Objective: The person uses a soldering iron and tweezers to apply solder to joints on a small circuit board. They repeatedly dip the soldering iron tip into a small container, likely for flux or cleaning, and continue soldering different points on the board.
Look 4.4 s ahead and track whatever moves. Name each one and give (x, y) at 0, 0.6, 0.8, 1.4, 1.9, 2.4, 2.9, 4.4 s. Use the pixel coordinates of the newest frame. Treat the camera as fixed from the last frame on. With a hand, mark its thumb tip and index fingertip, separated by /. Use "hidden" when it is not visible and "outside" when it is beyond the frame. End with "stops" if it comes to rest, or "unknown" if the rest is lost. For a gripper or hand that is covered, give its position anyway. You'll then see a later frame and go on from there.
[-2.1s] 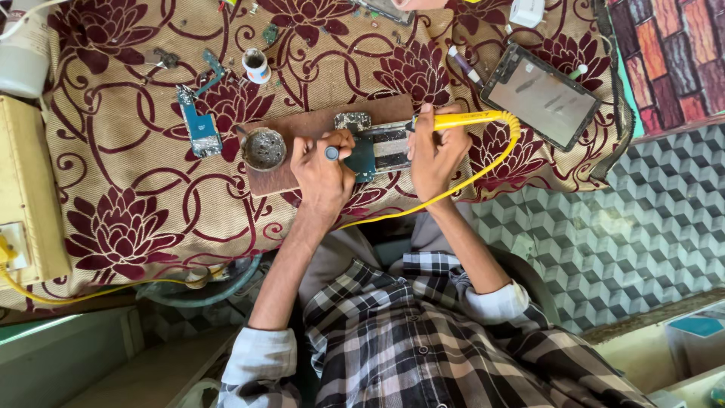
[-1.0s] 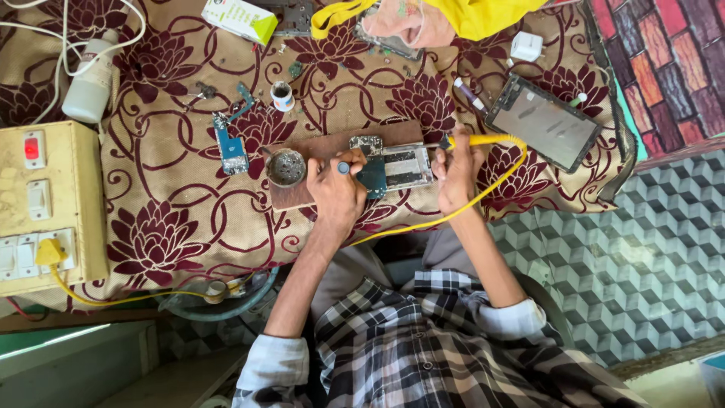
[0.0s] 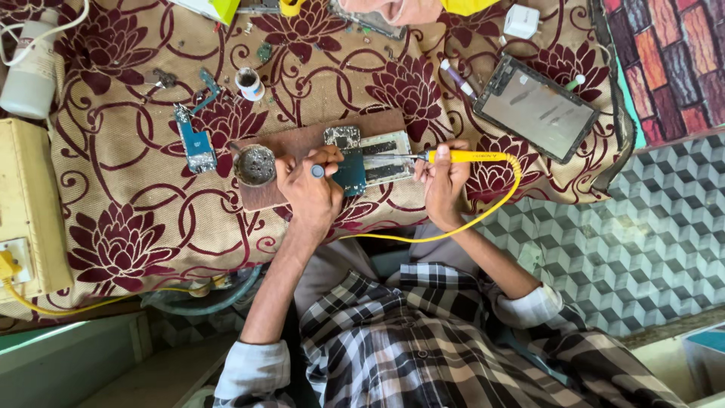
yellow soldering iron: (446, 156) (445, 152) (445, 154) (439, 147) (440, 148) (442, 144) (441, 146) (433, 100)
slim tool with blue-gray handle: (318, 171) (318, 168) (321, 171) (325, 171) (329, 171) (327, 170) (311, 167) (305, 159)
right hand: (445, 148)/(439, 151) (444, 145)/(439, 149) (442, 146)/(437, 149) (433, 144)/(432, 142) (436, 141)/(430, 145) (442, 143)/(439, 136) (435, 141)/(432, 140) (415, 92)/(419, 107)

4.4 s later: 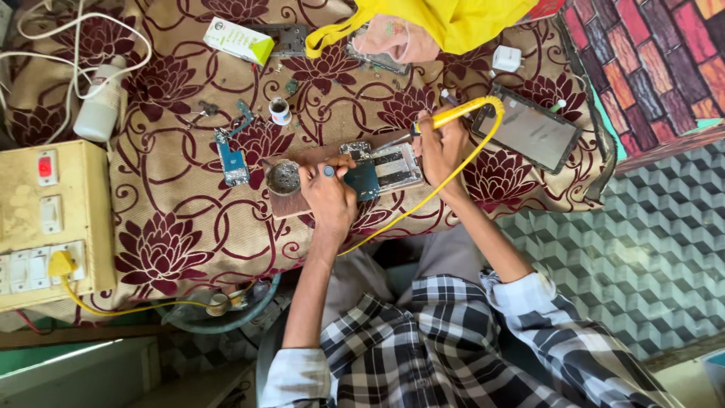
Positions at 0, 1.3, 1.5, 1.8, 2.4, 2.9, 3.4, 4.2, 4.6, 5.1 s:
yellow soldering iron: (436, 120) (416, 88) (406, 89) (416, 86) (445, 133) (424, 115) (420, 110) (428, 122) (447, 139) (442, 140)
right hand: (421, 114)/(424, 126) (393, 98)/(405, 106) (384, 97)/(398, 105) (395, 101)/(402, 107) (435, 127)/(434, 138) (408, 115)/(413, 128) (405, 107)/(412, 122) (416, 117)/(419, 134) (437, 131)/(432, 146) (437, 131)/(433, 145)

